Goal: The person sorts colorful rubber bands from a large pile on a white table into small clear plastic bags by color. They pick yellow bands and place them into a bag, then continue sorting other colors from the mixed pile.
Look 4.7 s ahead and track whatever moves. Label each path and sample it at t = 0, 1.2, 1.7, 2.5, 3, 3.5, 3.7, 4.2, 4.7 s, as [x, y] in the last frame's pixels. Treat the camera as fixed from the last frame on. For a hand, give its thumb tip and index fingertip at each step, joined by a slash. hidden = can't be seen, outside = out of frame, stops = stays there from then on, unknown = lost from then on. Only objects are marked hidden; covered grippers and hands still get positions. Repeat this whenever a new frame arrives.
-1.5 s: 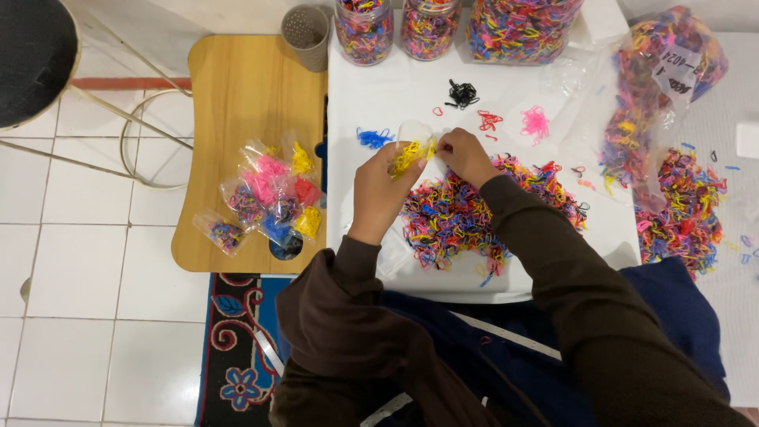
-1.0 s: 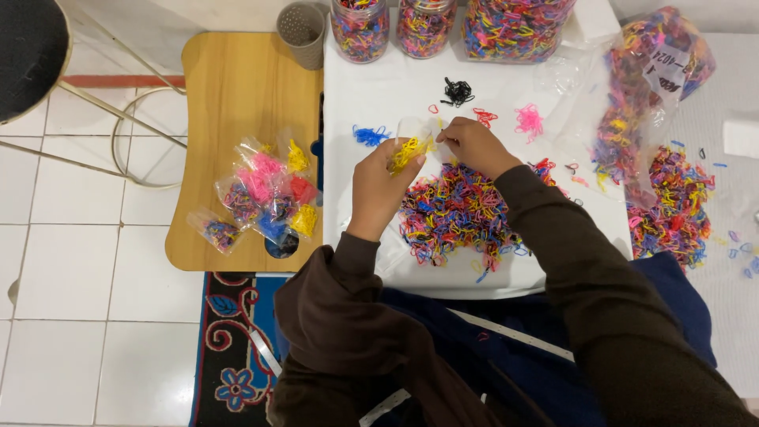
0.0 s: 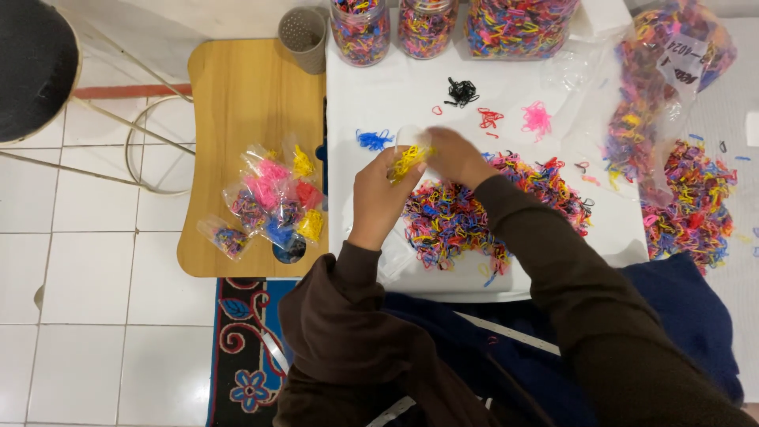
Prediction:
small clear bag of yellow rubber bands: [409, 158] [482, 226] [483, 253] [459, 254] [460, 240] [470, 250] [475, 250] stops
left hand: [424, 161]/[410, 146] [493, 239]/[483, 216] [490, 271]/[492, 237] [472, 274]/[457, 244] [470, 256]/[453, 230] [488, 265]/[473, 236] [491, 265]/[475, 236] [494, 266]/[478, 238] [490, 264]/[474, 232]
right hand: [420, 155]/[417, 140] [512, 228]/[483, 214] [499, 258]/[495, 251] [588, 210]/[587, 197] [554, 236]/[549, 229] [562, 211]/[553, 205] [556, 209]/[547, 191] [539, 212]/[541, 201] [550, 205]/[547, 195]

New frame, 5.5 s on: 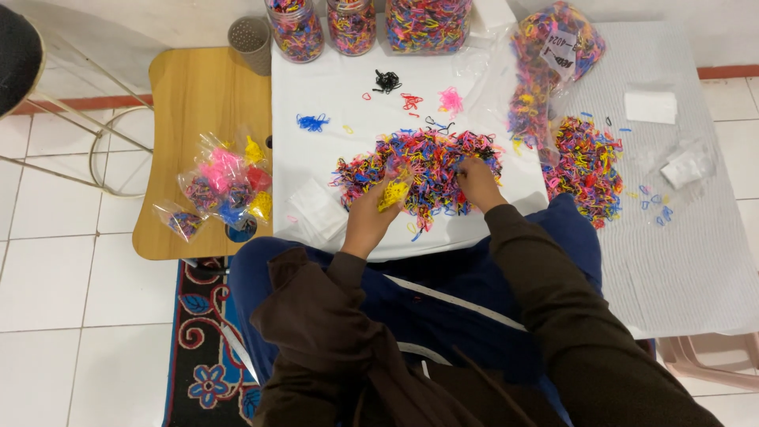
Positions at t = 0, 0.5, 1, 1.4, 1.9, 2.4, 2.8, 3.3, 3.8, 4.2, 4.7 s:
yellow rubber band: hidden [446, 164] [440, 162] [439, 159] [440, 156] [421, 174] hidden hidden hidden hidden hidden
left hand: [403, 205]/[391, 182] [405, 202]/[394, 182] [406, 202]/[396, 184] [407, 201]/[398, 188] [405, 204]/[395, 193] [405, 207]/[397, 194] [408, 209]/[401, 195] [415, 207]/[404, 191] [411, 194]/[397, 179] [408, 193]/[391, 175] [399, 194]/[387, 180]
right hand: [458, 177]/[459, 170] [458, 160]/[444, 151] [451, 155]/[440, 153] [443, 158]/[437, 155] [447, 155]/[438, 148] [426, 176]/[425, 166] [438, 180]/[423, 175] [436, 174]/[421, 164] [431, 186]/[437, 180] [443, 164]/[433, 153] [438, 170]/[430, 160]

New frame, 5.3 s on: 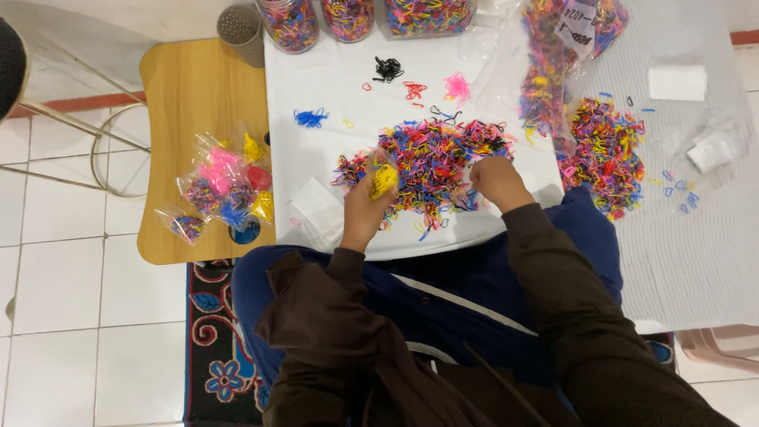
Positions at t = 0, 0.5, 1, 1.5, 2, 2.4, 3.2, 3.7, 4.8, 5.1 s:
small clear bag of yellow rubber bands: [384, 179] [391, 181] [395, 181] [397, 183] [397, 183] [403, 184] [393, 179] [392, 178] [402, 188] [402, 190]
yellow rubber band: hidden hidden [451, 155] [442, 156] [444, 151] [422, 165] hidden hidden hidden hidden
left hand: [399, 188]/[386, 173] [401, 192]/[389, 178] [406, 191]/[395, 179] [406, 193]/[396, 177] [405, 193]/[396, 174] [407, 196]/[397, 179] [401, 190]/[392, 177] [400, 189]/[392, 177] [405, 201]/[398, 187] [406, 201]/[398, 188]
right hand: [476, 182]/[474, 181] [450, 179]/[451, 174] [457, 155]/[446, 145] [444, 164]/[437, 145] [449, 156]/[440, 147] [430, 164]/[425, 158] [439, 172]/[431, 168] [437, 159]/[435, 158] [426, 169]/[418, 155] [434, 161]/[425, 147]

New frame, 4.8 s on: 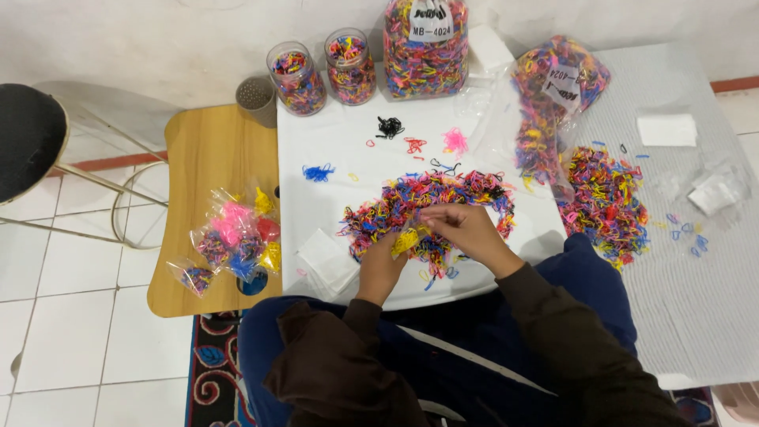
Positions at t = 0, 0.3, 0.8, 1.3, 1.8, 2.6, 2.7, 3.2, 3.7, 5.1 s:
small clear bag of yellow rubber bands: [407, 240] [406, 241] [384, 226] [392, 232] [394, 233] [393, 232] [396, 232] [394, 230] [394, 233] [400, 235]
left hand: [410, 252]/[403, 238] [412, 252]/[403, 239] [399, 237]/[386, 224] [403, 240]/[392, 228] [404, 242]/[394, 231] [403, 240]/[391, 229] [403, 242]/[392, 229] [403, 241]/[392, 228] [403, 242]/[393, 230] [410, 242]/[399, 230]
right hand: [429, 222]/[420, 209] [436, 214]/[427, 202] [438, 219]/[439, 213] [440, 206]/[438, 205] [439, 220]/[435, 214] [464, 222]/[464, 222] [458, 213]/[457, 203] [454, 200]/[447, 191] [431, 195]/[430, 190] [432, 221]/[424, 202]

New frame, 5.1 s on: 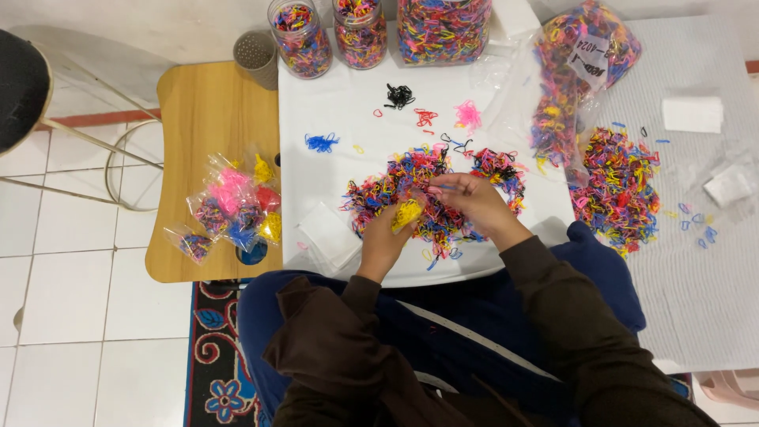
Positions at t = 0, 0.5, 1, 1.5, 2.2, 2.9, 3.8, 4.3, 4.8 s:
small clear bag of yellow rubber bands: [407, 212] [396, 206] [398, 207] [408, 212] [384, 201] [395, 207] [408, 220] [385, 194] [322, 182]
left hand: [417, 220]/[406, 207] [404, 217]/[393, 203] [407, 219]/[397, 205] [412, 226]/[404, 210] [395, 210]/[382, 199] [402, 217]/[393, 204] [419, 232]/[411, 216] [399, 206]/[383, 188] [338, 188]/[323, 179]
right hand: [441, 199]/[434, 179] [419, 229]/[418, 218] [425, 199]/[424, 194] [432, 196]/[425, 190] [417, 235]/[414, 227] [435, 186]/[429, 180] [420, 217]/[416, 213] [426, 181]/[428, 166] [350, 155]/[355, 146]

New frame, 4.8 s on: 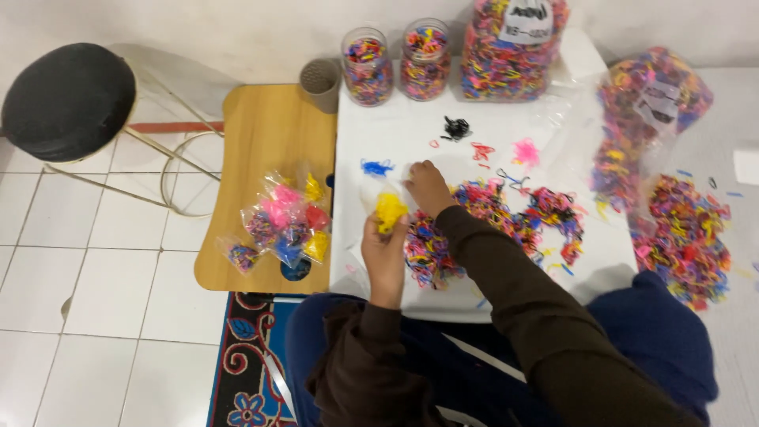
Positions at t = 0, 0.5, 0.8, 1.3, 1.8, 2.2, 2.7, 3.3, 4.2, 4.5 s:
small clear bag of yellow rubber bands: [389, 210] [415, 213] [422, 224] [438, 233] [447, 241] [441, 227] [441, 224] [441, 223] [456, 232] [455, 232]
yellow rubber band: [407, 181] [423, 158] [421, 209] hidden hidden hidden hidden hidden hidden hidden
left hand: [405, 217]/[388, 206] [426, 222]/[406, 209] [433, 228]/[413, 213] [416, 232]/[387, 209] [468, 264]/[447, 225] [451, 240]/[438, 222] [451, 236]/[438, 221] [448, 233]/[435, 220] [460, 243]/[451, 231] [460, 243]/[451, 231]
right hand: [404, 183]/[410, 174] [421, 155]/[423, 153] [421, 200]/[423, 203] [450, 197]/[446, 201] [452, 231]/[448, 229] [523, 231]/[518, 222] [455, 275]/[446, 246] [495, 223]/[497, 214] [509, 227]/[506, 219] [515, 226]/[512, 222]

